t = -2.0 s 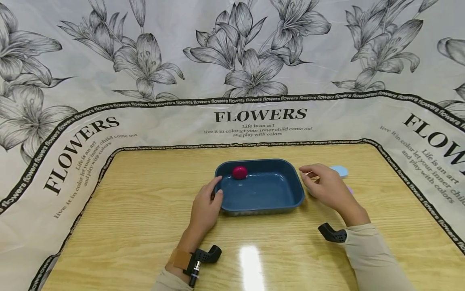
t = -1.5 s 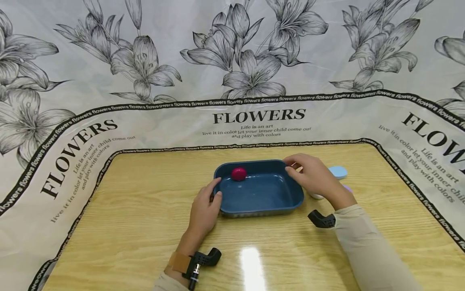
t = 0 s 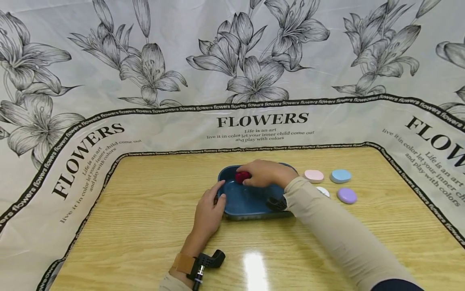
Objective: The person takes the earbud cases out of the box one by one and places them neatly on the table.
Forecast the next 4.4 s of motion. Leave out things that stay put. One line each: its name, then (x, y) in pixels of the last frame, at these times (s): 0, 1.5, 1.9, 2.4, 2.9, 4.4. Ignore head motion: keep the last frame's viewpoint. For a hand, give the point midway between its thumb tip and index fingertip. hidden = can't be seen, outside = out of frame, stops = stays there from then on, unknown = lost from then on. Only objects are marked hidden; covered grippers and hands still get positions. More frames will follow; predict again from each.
magenta earbud case: (243, 177) (247, 186) (247, 188) (248, 188) (249, 187) (264, 181)
right hand: (246, 177) (252, 188) (252, 189) (253, 190) (253, 190) (264, 181)

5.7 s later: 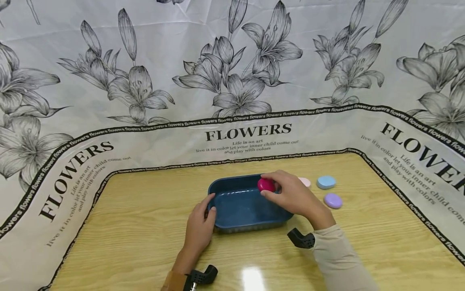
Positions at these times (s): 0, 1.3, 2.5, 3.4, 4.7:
magenta earbud case: (267, 186) (298, 190) (321, 214) (318, 216) (316, 217)
right hand: (268, 185) (300, 188) (322, 216) (319, 217) (318, 207)

